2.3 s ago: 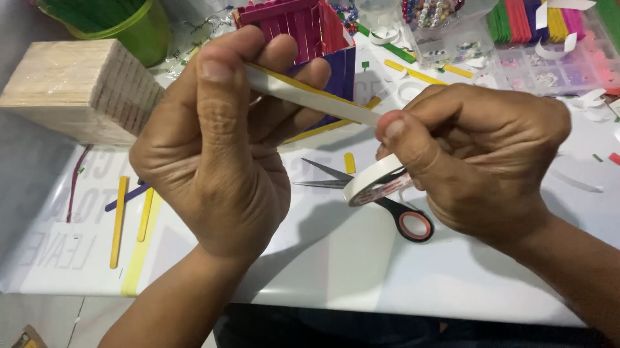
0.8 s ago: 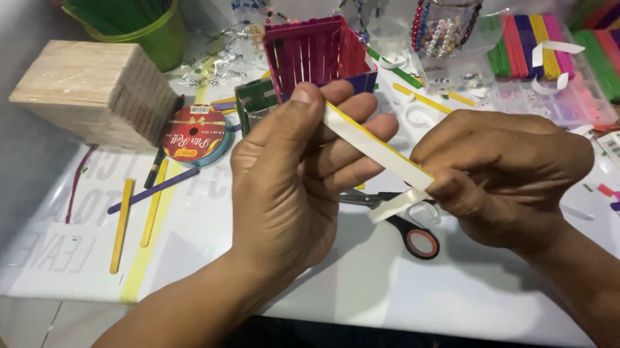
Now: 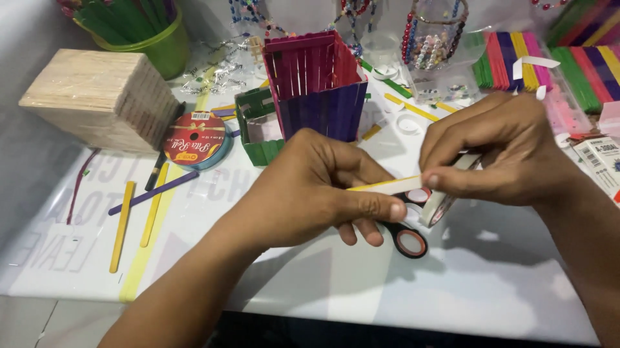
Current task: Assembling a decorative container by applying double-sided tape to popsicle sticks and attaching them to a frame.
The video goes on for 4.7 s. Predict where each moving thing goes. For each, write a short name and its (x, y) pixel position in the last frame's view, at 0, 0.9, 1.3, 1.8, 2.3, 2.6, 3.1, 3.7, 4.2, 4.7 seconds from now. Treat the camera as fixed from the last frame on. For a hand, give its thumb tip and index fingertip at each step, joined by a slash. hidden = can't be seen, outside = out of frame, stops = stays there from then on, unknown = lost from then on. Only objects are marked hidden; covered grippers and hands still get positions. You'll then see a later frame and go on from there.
yellow popsicle stick with white tape: (373, 188) (386, 212) (412, 242) (410, 214) (395, 190) (390, 188) (370, 213) (370, 210) (371, 210) (369, 224)
roll of double-sided tape: (448, 191) (463, 197) (465, 203) (415, 158) (400, 155) (392, 154) stops
black scissors with red-lined handles: (395, 222) (395, 222) (395, 222) (395, 222) (395, 222) (395, 222) (388, 222) (441, 236) (489, 231) (526, 234)
left hand: (404, 215)/(400, 204) (398, 227)/(404, 193) (417, 256)/(438, 241) (416, 226)/(424, 211) (404, 204)/(413, 182) (401, 199)/(409, 176) (404, 205)/(416, 184) (401, 196)/(414, 183) (401, 198)/(416, 184) (401, 206)/(412, 186)
right hand: (415, 179)/(427, 184) (426, 221)/(410, 215) (448, 256)/(420, 246) (454, 173)/(432, 193) (429, 200)/(399, 161) (469, 166)/(470, 164) (403, 262)/(401, 207) (478, 256)/(482, 238) (574, 230)/(553, 229) (606, 296)/(542, 259)

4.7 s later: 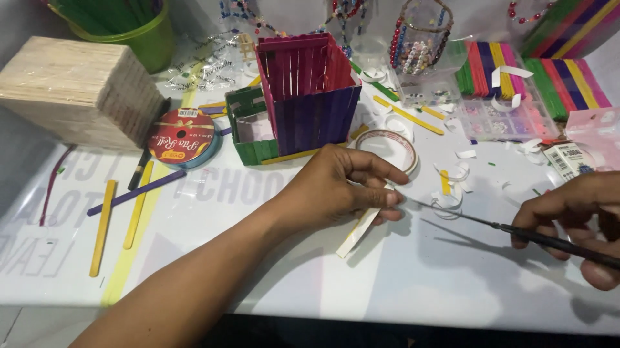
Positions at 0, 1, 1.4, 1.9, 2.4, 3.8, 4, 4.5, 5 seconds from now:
yellow popsicle stick with white tape: (365, 221) (371, 214) (370, 219) (373, 221) (375, 221) (368, 237) (363, 240) (361, 247) (368, 252)
roll of double-sided tape: (385, 155) (385, 155) (385, 155) (385, 155) (385, 155) (385, 155) (381, 176) (369, 176) (369, 176)
black scissors with red-lined handles: (509, 230) (473, 221) (472, 219) (471, 222) (472, 219) (492, 229) (482, 217) (497, 206) (497, 206)
left hand: (396, 204)/(406, 185) (397, 209)/(409, 165) (399, 209)/(404, 165) (401, 215)/(408, 178) (403, 216)/(411, 183) (399, 234)/(415, 149) (397, 234)/(404, 203) (388, 245)/(387, 216) (397, 244)/(394, 184)
right hand: (575, 285)/(519, 253) (509, 273)/(470, 253) (510, 277)/(469, 251) (501, 277)/(469, 256) (506, 283)/(465, 253) (534, 295)/(505, 242) (515, 261)/(527, 237) (497, 204)/(471, 196) (396, 243)/(369, 220)

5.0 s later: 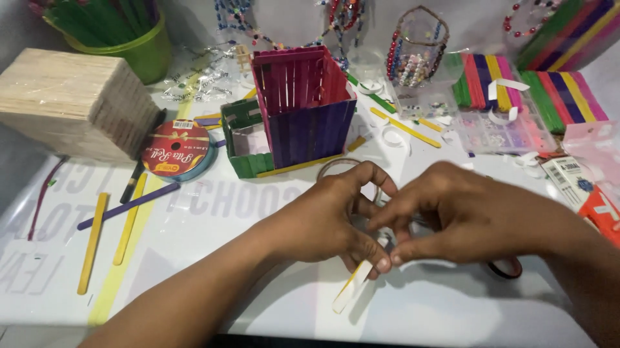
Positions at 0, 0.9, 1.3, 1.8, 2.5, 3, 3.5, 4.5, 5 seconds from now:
yellow popsicle stick with white tape: (361, 274) (399, 199) (397, 204) (405, 221) (410, 233) (434, 204) (424, 227) (411, 207) (401, 201)
left hand: (391, 266)/(388, 203) (373, 225)/(367, 213) (389, 250)/(355, 240) (397, 238)/(387, 213) (378, 235)/(404, 258) (400, 223)/(384, 237) (383, 237)/(389, 253) (368, 226)/(385, 229) (404, 222)/(406, 182)
right hand: (390, 265)/(362, 240) (438, 203)/(440, 208) (437, 209)/(440, 215) (434, 226)/(456, 234) (451, 217)/(449, 226) (406, 217)/(418, 219) (460, 228)/(414, 224) (448, 195)/(444, 199) (430, 191)/(424, 194)

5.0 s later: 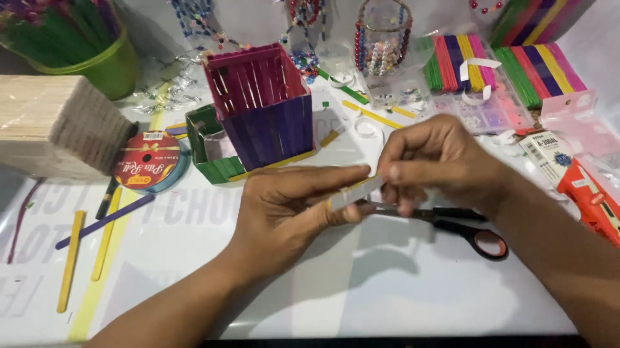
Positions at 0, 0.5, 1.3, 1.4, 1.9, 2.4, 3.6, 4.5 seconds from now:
yellow popsicle stick with white tape: (358, 191) (362, 211) (371, 199) (372, 195) (372, 205) (373, 218) (363, 197) (363, 211)
left hand: (358, 212)/(360, 172) (365, 211)/(358, 239) (376, 226)/(384, 222) (373, 226)/(368, 245) (376, 232)/(391, 195) (377, 228)/(380, 241) (368, 205)/(367, 213) (371, 210)/(377, 222)
right hand: (389, 179)/(383, 182) (372, 194)/(362, 179) (364, 185)/(367, 184) (371, 174)/(375, 175) (371, 184)/(382, 195) (385, 170)/(366, 202) (378, 182)/(370, 184) (379, 178)/(371, 184)

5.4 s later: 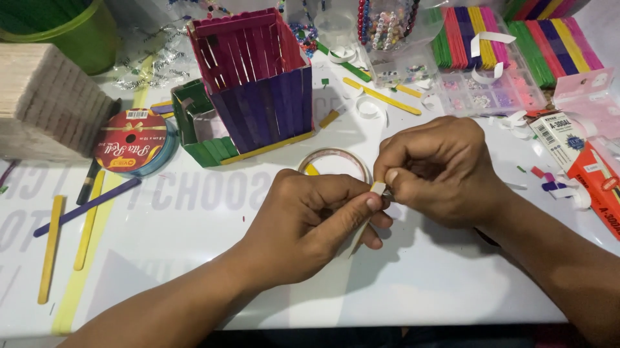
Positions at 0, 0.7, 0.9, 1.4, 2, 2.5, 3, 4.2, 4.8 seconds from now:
yellow popsicle stick with white tape: (366, 218) (366, 208) (366, 204) (366, 201) (360, 181) (366, 197) (363, 203) (356, 186) (356, 177)
left hand: (378, 202)/(385, 222) (378, 209)/(388, 207) (377, 206)/(388, 202) (379, 210)/(384, 197) (371, 202)/(364, 181) (380, 211)/(377, 198) (380, 212)/(376, 203) (369, 194)/(370, 154) (367, 193)/(362, 163)
right hand: (383, 173)/(381, 188) (378, 177)/(381, 176) (368, 194)/(380, 185) (376, 182)/(372, 172) (365, 170)/(372, 153) (374, 166)/(382, 165) (381, 166)/(391, 177) (357, 160)/(388, 172) (359, 159)/(385, 173)

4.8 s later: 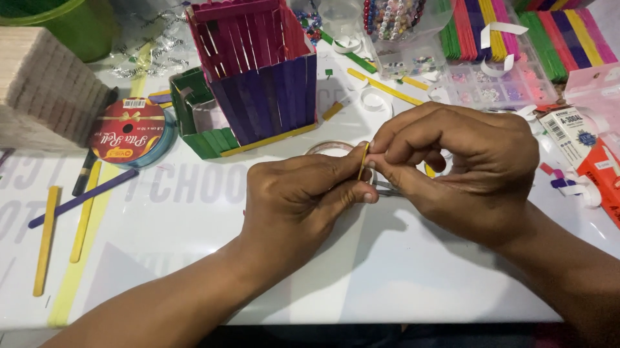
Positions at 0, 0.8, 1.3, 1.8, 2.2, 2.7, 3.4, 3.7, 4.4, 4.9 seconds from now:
yellow popsicle stick with white tape: (361, 172) (360, 182) (370, 175) (377, 189) (374, 200) (368, 182) (370, 169) (370, 165) (375, 177) (371, 175)
left hand: (372, 189)/(368, 157) (370, 176)/(376, 149) (382, 191)/(383, 158) (389, 209)/(387, 180) (390, 207)/(390, 180) (379, 180)/(378, 194) (373, 179)/(380, 162) (367, 174)/(382, 159) (367, 174)/(360, 200) (364, 179)/(363, 182)
right hand: (366, 153)/(392, 168) (376, 155)/(393, 138) (375, 148)/(391, 148) (397, 157)/(397, 164) (397, 162)/(403, 168) (403, 145)/(397, 143) (379, 163)/(387, 152) (370, 159)/(381, 145) (382, 179)/(378, 170) (363, 171)/(373, 173)

